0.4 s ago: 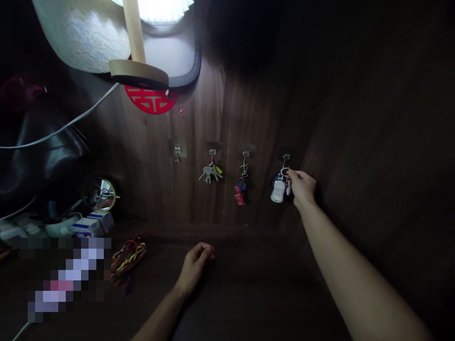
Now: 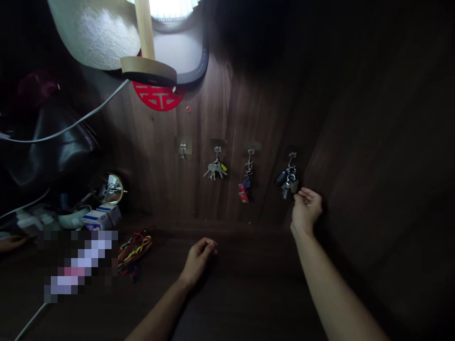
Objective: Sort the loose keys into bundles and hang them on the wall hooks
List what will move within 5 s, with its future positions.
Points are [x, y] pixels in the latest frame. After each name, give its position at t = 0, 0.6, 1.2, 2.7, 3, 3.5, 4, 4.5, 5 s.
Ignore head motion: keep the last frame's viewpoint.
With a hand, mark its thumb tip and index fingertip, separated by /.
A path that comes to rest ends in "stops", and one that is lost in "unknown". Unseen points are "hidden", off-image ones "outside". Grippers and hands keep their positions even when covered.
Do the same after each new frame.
red and yellow lanyard with keys: [135, 249] [135, 249] [127, 255] [180, 267] [190, 286] [199, 279] [198, 275] [181, 276] [181, 276]
keychain with dark red strap: hidden hidden hidden [183, 250] [184, 250] [177, 247] [176, 245] [179, 235] [184, 244]
left hand: [215, 242]/[216, 248] [201, 238]/[204, 243] [160, 239]/[164, 232] [197, 277]/[199, 265] [170, 262]/[178, 256] [162, 255]/[164, 247] [170, 245]/[173, 241] [180, 234]/[180, 231] [183, 243]/[188, 246]
right hand: [296, 194]/[302, 189] [229, 241]/[229, 236] [215, 250]/[214, 251] [207, 272]/[194, 259] [204, 287]/[184, 283] [215, 270]/[202, 269] [218, 260]/[207, 253] [190, 231]/[187, 228] [189, 237]/[187, 236]

